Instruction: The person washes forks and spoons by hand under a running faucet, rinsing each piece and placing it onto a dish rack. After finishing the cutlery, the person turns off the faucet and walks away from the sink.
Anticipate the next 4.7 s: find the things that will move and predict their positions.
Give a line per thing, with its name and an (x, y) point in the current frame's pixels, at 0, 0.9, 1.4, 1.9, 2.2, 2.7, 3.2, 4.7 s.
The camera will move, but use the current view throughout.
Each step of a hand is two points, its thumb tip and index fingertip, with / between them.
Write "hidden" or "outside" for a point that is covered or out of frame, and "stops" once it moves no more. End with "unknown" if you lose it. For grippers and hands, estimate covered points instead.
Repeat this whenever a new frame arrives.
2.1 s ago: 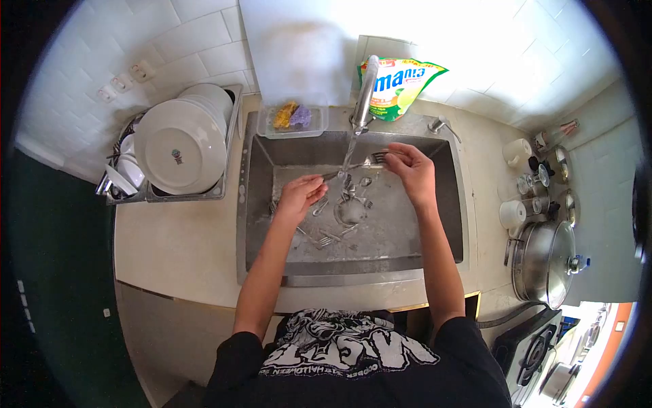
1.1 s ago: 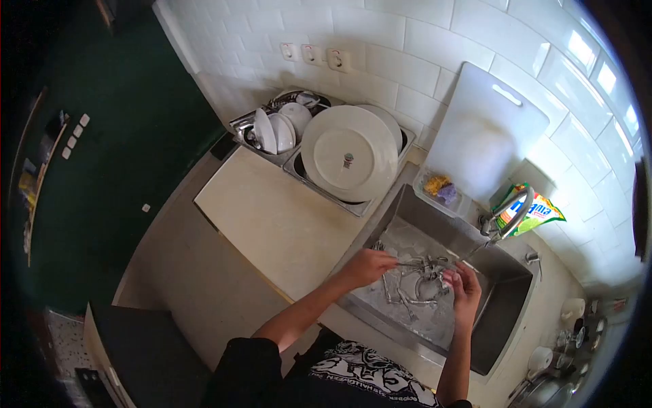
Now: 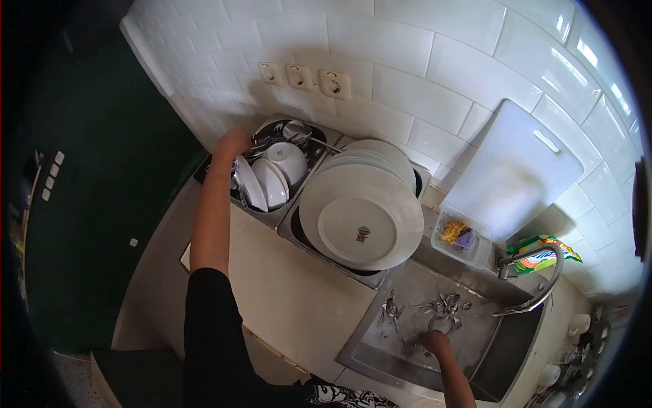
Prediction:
metal fork: (339, 223) (430, 351) (468, 328) (469, 326) (466, 304) (470, 299) (487, 320) (501, 332)
left hand: (247, 149)/(245, 145) (431, 350)/(435, 339) (469, 317)/(466, 317) (474, 302)/(469, 302) (472, 278)/(464, 278) (466, 274)/(461, 275) (471, 310)/(460, 315) (474, 322)/(473, 321)
right hand: (421, 340)/(424, 339) (434, 354)/(431, 350) (469, 335)/(468, 338) (469, 323)/(464, 323) (469, 313)/(460, 313) (483, 311)/(474, 313) (510, 322)/(501, 322) (525, 340)/(523, 336)

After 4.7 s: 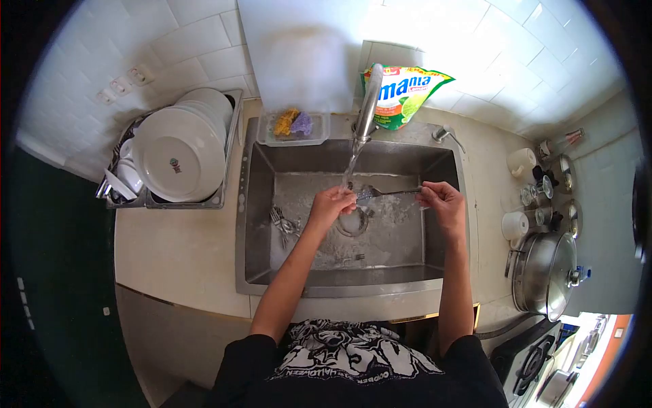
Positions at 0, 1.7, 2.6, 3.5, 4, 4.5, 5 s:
metal fork: (349, 259) hidden (325, 202) (354, 194) (326, 198) (349, 182) (337, 215)
left hand: (352, 195)/(353, 196) (100, 169)/(100, 167) (316, 215)/(316, 207) (350, 194)/(355, 198) (316, 211)/(322, 214) (324, 192)/(330, 193) (320, 224)/(322, 225)
right hand: (427, 189)/(424, 186) (361, 242)/(366, 247) (334, 190)/(335, 197) (366, 181)/(365, 176) (339, 185)/(339, 180) (379, 168)/(377, 163) (360, 204)/(359, 202)

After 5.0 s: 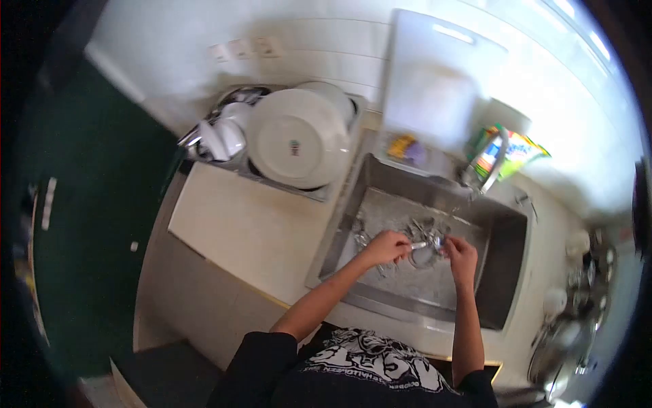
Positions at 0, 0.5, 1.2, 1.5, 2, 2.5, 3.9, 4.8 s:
metal fork: (422, 245) (201, 87) hidden hidden hidden hidden hidden hidden
metal spoon: hidden hidden hidden hidden (451, 234) (422, 232) (412, 229) (419, 228)
left hand: (409, 249)/(408, 250) (189, 110)/(187, 108) (214, 110)/(211, 112) (202, 98)/(201, 91) (307, 194)/(311, 184) (417, 243)/(418, 247) (387, 231)/(385, 231) (392, 226)/(394, 224)
right hand: (447, 242)/(445, 239) (431, 239)/(434, 229) (429, 235)/(432, 225) (433, 236)/(438, 230) (453, 230)/(455, 224) (431, 222)/(427, 219) (435, 231)/(434, 227) (445, 231)/(445, 222)

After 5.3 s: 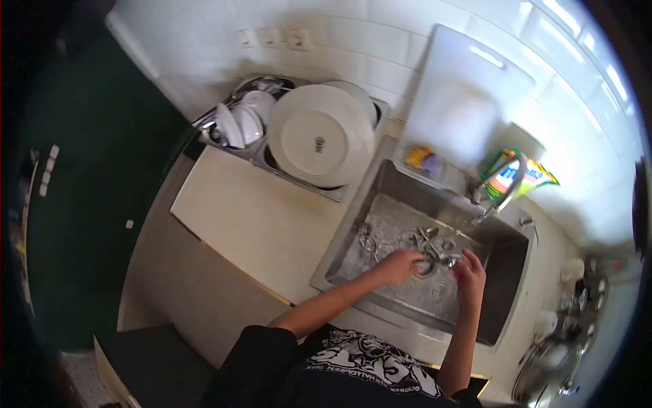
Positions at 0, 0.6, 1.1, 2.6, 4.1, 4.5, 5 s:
metal spoon: (436, 262) (378, 240) (348, 142) hidden hidden hidden hidden
metal fork: hidden hidden hidden (444, 278) (455, 241) (423, 239) (472, 254)
left hand: (421, 266)/(423, 257) (356, 258)/(353, 258) (306, 161)/(311, 161) (390, 229)/(393, 223) (450, 239)/(448, 245) (408, 241)/(410, 244) (414, 239)/(410, 240)
right hand: (462, 262)/(464, 251) (420, 255)/(421, 253) (421, 255)/(429, 244) (442, 264)/(440, 254) (466, 238)/(468, 233) (444, 234)/(445, 228) (488, 249)/(491, 243)

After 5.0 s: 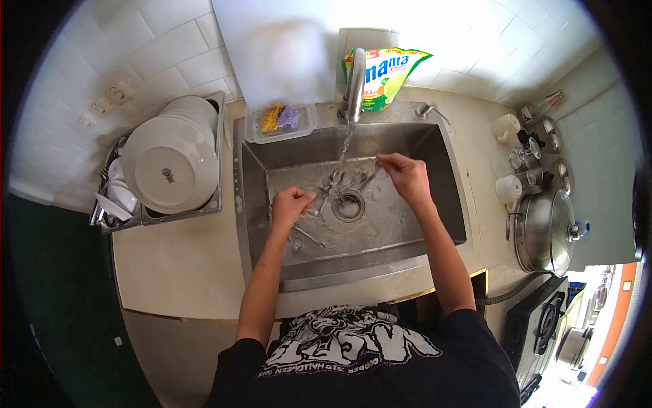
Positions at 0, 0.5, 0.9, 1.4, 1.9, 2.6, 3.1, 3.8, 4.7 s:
metal fork: (371, 175) (328, 205) (107, 184) (99, 180) hidden hidden hidden hidden hidden
metal spoon: hidden hidden hidden hidden (355, 180) (348, 182) (349, 196) (324, 193) (320, 194)
left hand: (311, 196)/(310, 198) (307, 224)/(306, 221) (114, 232)/(117, 226) (92, 192)/(92, 194) (97, 190)/(98, 193) (320, 194)/(314, 186) (329, 204)/(329, 207) (308, 197)/(308, 195) (303, 202)/(309, 202)
right hand: (384, 162)/(385, 153) (355, 180)/(350, 179) (341, 186)/(341, 178) (336, 189)/(336, 182) (361, 171)/(366, 168) (364, 172)/(366, 168) (363, 183)/(362, 185) (334, 183)/(329, 183) (337, 173)/(332, 174)

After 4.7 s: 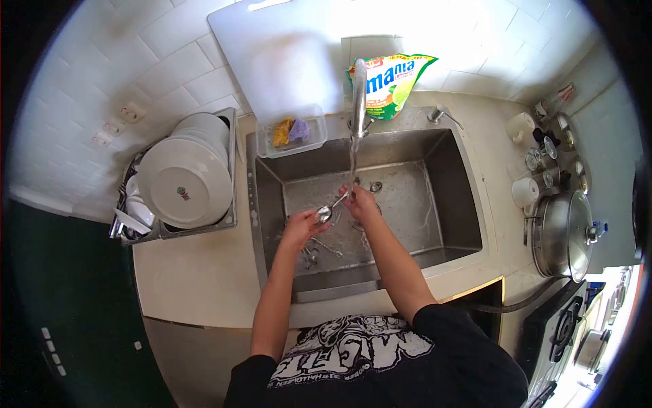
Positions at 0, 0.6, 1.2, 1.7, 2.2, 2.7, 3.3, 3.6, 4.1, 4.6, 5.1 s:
metal spoon: (334, 205) (343, 203) (310, 203) (76, 216) (109, 201) (123, 188) hidden hidden hidden hidden hidden
metal spoon: (373, 188) (371, 190) (369, 191) (360, 198) (391, 190) (383, 198) (344, 197) (330, 202) (346, 200) (352, 193) (354, 193)
left hand: (317, 214)/(323, 214) (315, 210)/(319, 208) (285, 207)/(288, 196) (76, 227)/(74, 226) (106, 201)/(104, 202) (119, 188)/(119, 187) (107, 189)/(107, 183) (290, 210)/(289, 200) (339, 213)/(342, 213) (338, 203)/(341, 199) (325, 211)/(326, 207)
right hand: (351, 184)/(346, 184) (375, 190)/(367, 189) (378, 194)/(378, 185) (374, 188)/(378, 183) (413, 180)/(415, 178) (409, 184)/(409, 182) (365, 185)/(364, 178) (347, 193)/(344, 190) (354, 194)/(352, 193) (359, 186)/(355, 178) (375, 181)/(374, 173)

